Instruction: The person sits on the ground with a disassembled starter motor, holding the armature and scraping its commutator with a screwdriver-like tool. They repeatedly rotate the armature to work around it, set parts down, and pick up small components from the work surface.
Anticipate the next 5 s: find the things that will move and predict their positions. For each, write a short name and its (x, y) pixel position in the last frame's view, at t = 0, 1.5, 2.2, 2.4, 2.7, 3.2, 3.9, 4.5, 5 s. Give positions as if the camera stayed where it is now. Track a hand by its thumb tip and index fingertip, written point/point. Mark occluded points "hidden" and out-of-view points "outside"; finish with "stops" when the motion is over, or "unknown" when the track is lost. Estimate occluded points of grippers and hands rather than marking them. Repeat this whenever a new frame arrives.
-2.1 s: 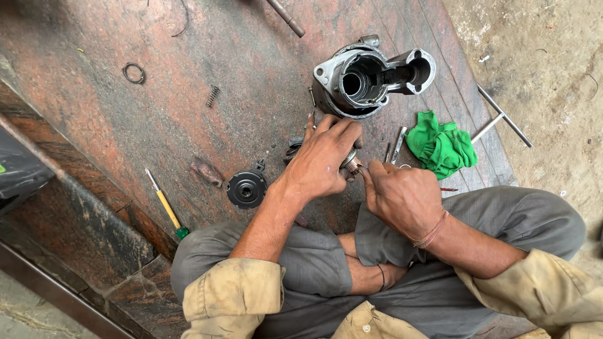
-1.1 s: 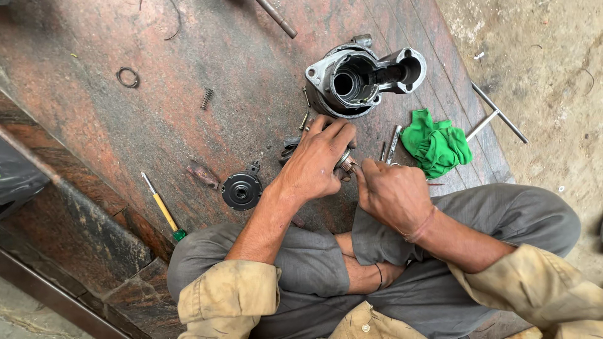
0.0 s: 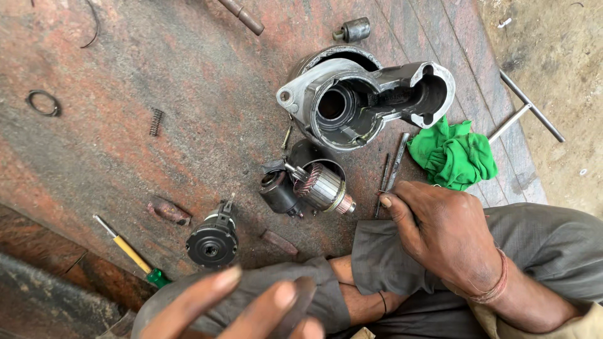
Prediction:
starter armature with copper commutator: (323, 188) (323, 188) (321, 187) (321, 185) (325, 189) (329, 191) (334, 186) (337, 183) (342, 178)
thin red scraping blade: (384, 192) (386, 194) (367, 209) (362, 211) (356, 208) (353, 205) (348, 196) (358, 198) (359, 189)
right hand: (385, 202)/(403, 209) (377, 205)/(395, 200) (371, 218)/(379, 213) (366, 222)/(374, 215) (360, 217)/(374, 217) (360, 212)/(374, 214) (351, 209)/(368, 216) (358, 207)/(377, 215) (359, 199)/(379, 208)

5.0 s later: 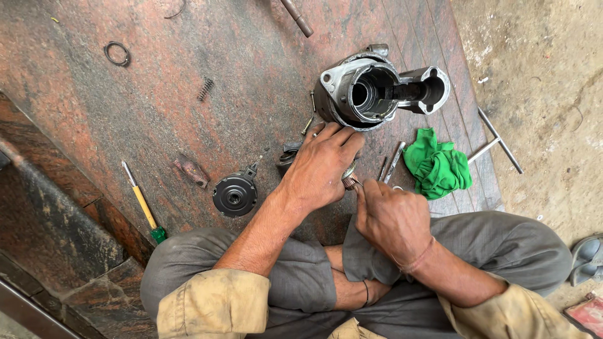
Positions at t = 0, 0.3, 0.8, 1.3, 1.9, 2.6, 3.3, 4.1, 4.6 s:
thin red scraping blade: (358, 183) (358, 181) (361, 183) (354, 176) (359, 180) (357, 179) (372, 178) (362, 185) (363, 185)
right hand: (358, 191)/(373, 201) (358, 191)/(374, 202) (361, 190)/(376, 199) (352, 184)/(367, 192) (359, 188)/(375, 196) (355, 186)/(369, 196) (375, 181)/(390, 191) (368, 196)/(375, 198) (368, 202)/(375, 203)

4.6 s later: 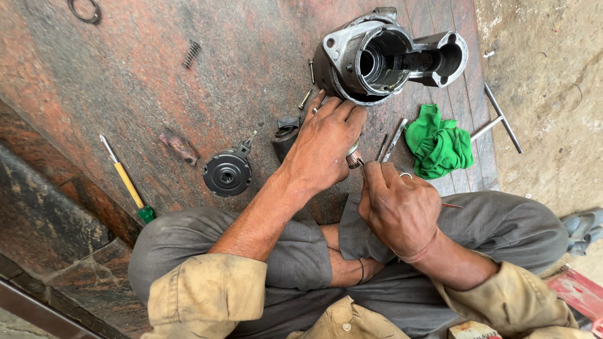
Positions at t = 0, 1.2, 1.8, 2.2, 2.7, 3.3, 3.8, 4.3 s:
right hand: (367, 180)/(374, 182) (369, 174)/(372, 171) (370, 175)/(372, 171) (366, 169)/(368, 166) (368, 169)/(374, 169) (372, 165)/(377, 166) (370, 169)/(377, 170) (366, 171)/(375, 174)

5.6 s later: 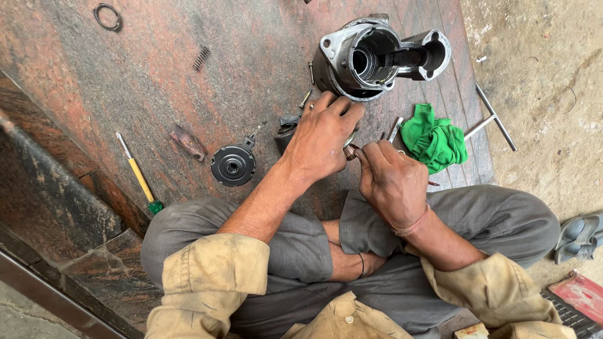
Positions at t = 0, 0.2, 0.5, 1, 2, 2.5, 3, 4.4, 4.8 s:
starter armature with copper commutator: (346, 143) (346, 142) (344, 144) (340, 148) (338, 154) (339, 154) (337, 150) stops
thin red scraping blade: (356, 147) (360, 153) (356, 151) (367, 149) (356, 170) (352, 167) (349, 160) stops
left hand: (343, 146)/(359, 110) (343, 143)/(358, 111) (339, 145)/(355, 113) (329, 154)/(350, 119) (334, 158)/(355, 128) (333, 159)/(350, 141) (335, 154)/(347, 141) stops
right hand: (361, 157)/(370, 161) (363, 161)/(373, 166) (360, 159)/(370, 162) (370, 155)/(374, 153) (366, 180)/(366, 171) (362, 184)/(366, 179) (356, 175)/(359, 170) (354, 172)/(361, 172) (356, 167)/(362, 166)

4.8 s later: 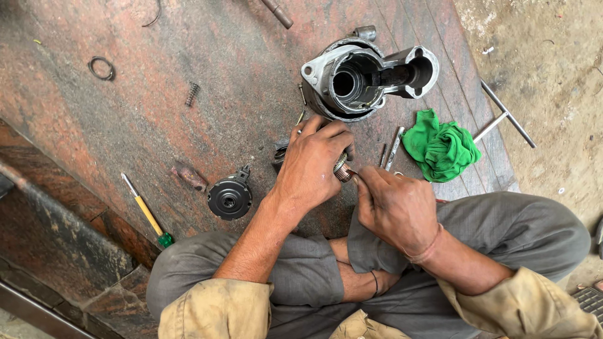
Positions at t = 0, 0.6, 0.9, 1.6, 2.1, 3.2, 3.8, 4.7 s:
starter armature with copper commutator: (339, 165) (340, 165) (339, 166) (340, 165) (342, 164) (342, 160) (341, 156) (341, 148)
thin red scraping blade: (353, 173) (354, 175) (362, 170) (378, 181) (352, 165) (350, 160) (351, 162) (348, 151)
left hand: (338, 171)/(345, 155) (339, 172)/(346, 152) (342, 170)/(345, 153) (340, 172)/(345, 156) (337, 167)/(348, 145) (339, 166)/(346, 149) (338, 164)/(345, 149) (335, 155)/(343, 138)
right hand: (359, 183)/(365, 182) (359, 182)/(368, 185) (362, 173)/(374, 176) (355, 174)/(366, 172) (351, 170)/(356, 169) (359, 176)/(358, 171) (363, 179)/(363, 172) (355, 171)/(353, 161)

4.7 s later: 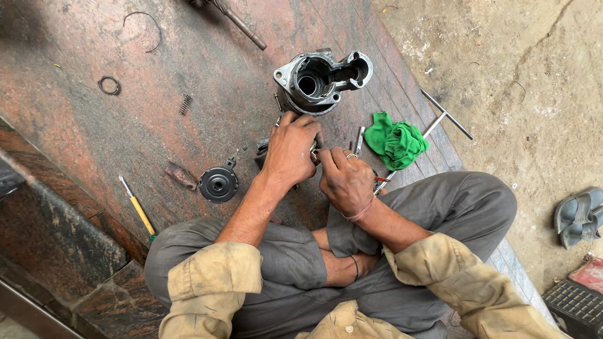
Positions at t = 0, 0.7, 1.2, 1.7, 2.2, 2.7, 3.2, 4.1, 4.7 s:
starter armature with copper commutator: (313, 150) (317, 147) (318, 146) (319, 147) (319, 148) (313, 146) (310, 154) (306, 167) (303, 166)
thin red scraping blade: (318, 151) (323, 151) (322, 146) (322, 149) (326, 153) (337, 159) (335, 149) (330, 172) (327, 175)
left hand: (309, 156)/(314, 141) (316, 154)/(316, 133) (313, 154)/(314, 131) (314, 154)/(318, 129) (316, 152)/(318, 134) (311, 152)/(316, 132) (303, 162)/(313, 147) (300, 172)/(319, 155) (299, 175)/(316, 154)
right hand: (327, 168)/(324, 159) (336, 171)/(329, 155) (332, 160)/(328, 150) (334, 165)/(329, 154) (340, 168)/(333, 157) (345, 170)/(340, 160) (346, 154)/(337, 147) (346, 187)/(334, 169) (342, 186)/(335, 171)

